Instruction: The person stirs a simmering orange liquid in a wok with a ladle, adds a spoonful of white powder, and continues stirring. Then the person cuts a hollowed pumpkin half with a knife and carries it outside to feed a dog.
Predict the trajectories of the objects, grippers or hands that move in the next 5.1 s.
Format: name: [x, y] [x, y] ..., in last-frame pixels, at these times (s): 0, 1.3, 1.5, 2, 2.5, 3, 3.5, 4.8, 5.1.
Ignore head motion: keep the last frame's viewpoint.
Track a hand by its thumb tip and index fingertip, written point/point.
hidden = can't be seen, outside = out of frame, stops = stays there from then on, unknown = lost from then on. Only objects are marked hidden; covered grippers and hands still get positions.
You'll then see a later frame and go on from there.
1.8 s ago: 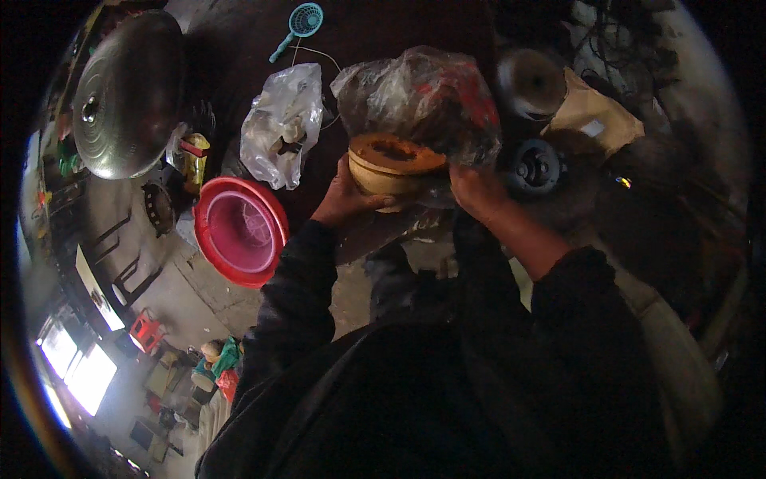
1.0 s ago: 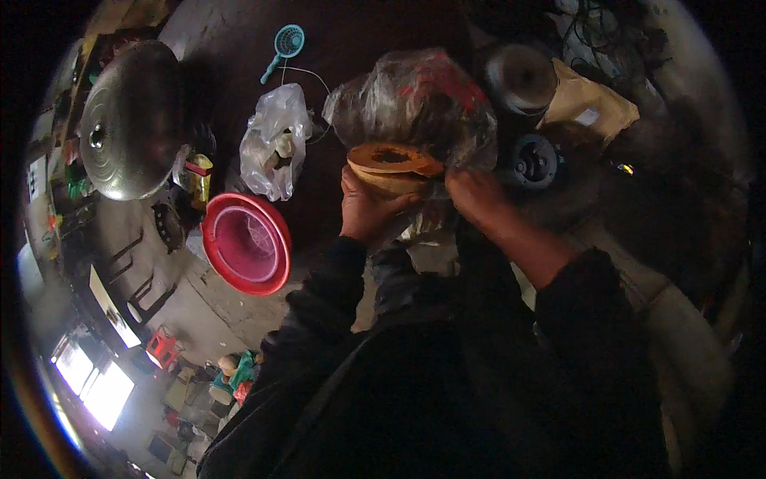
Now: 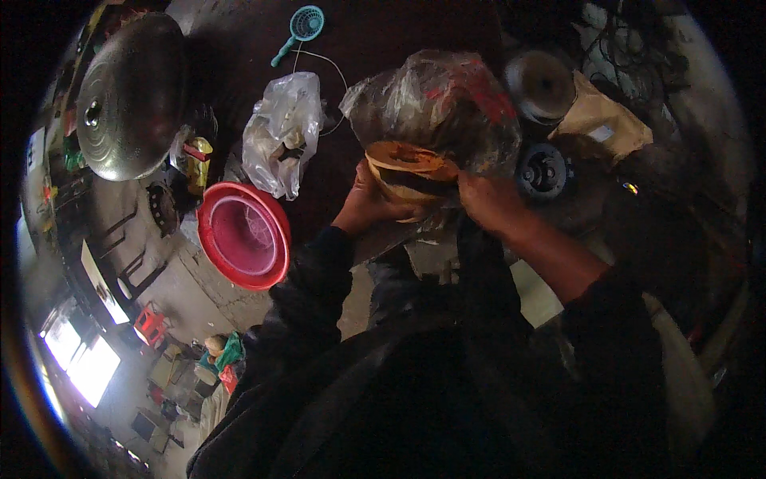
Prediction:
ring-shaped pumpkin slice: [410, 158] [415, 102] [415, 102] [415, 102] [408, 98] [416, 77] [409, 164] [317, 396] [339, 408]
dark-bladed kitchen knife: [429, 183] [435, 156] [459, 141] [491, 154] [497, 162] [480, 156] hidden hidden hidden
left hand: [416, 211]/[386, 160] [424, 211]/[385, 162] [416, 203]/[381, 157] [413, 184]/[373, 136] [425, 121]/[427, 106] [396, 103]/[396, 92] [349, 232]/[358, 209] [325, 401]/[324, 398] [343, 411]/[345, 409]
right hand: [469, 193]/[467, 189] [466, 177]/[456, 157] [495, 185]/[493, 155] [520, 206]/[516, 180] [526, 220]/[524, 196] [504, 198]/[492, 177] [467, 148]/[447, 128] [268, 302]/[262, 292] [230, 330]/[230, 325]

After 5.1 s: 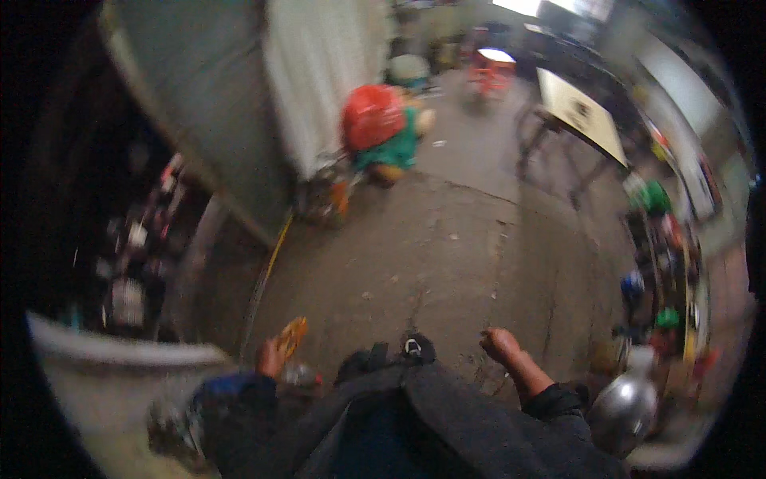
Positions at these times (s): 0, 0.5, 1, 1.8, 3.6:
ring-shaped pumpkin slice: [291, 338] [246, 307] [180, 243] [181, 124] outside
left hand: [286, 345]/[283, 340] [241, 311]/[237, 310] [173, 247]/[174, 252] [174, 124]/[179, 125] outside
right hand: [484, 344]/[483, 338] [430, 280]/[431, 278] [324, 212]/[327, 212] [252, 208]/[257, 210] [304, 33]/[305, 36]

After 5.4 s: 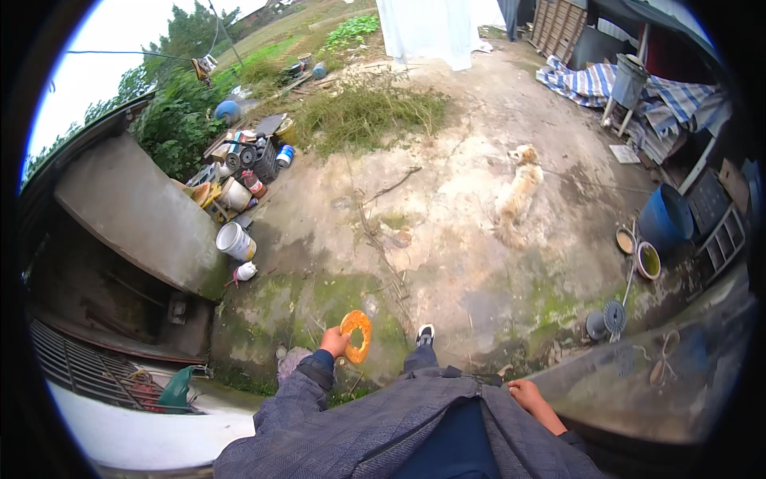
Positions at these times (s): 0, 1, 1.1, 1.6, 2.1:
ring-shaped pumpkin slice: [354, 336] [427, 115] [436, 109] [495, 76] [534, 64]
left hand: [351, 331]/[349, 331] [424, 111]/[424, 114] [433, 106]/[432, 109] [493, 73]/[491, 75] [532, 62]/[530, 63]
right hand: [512, 386]/[509, 380] [545, 148]/[545, 151] [545, 142]/[546, 144] [542, 135]/[541, 138] [568, 69]/[569, 71]

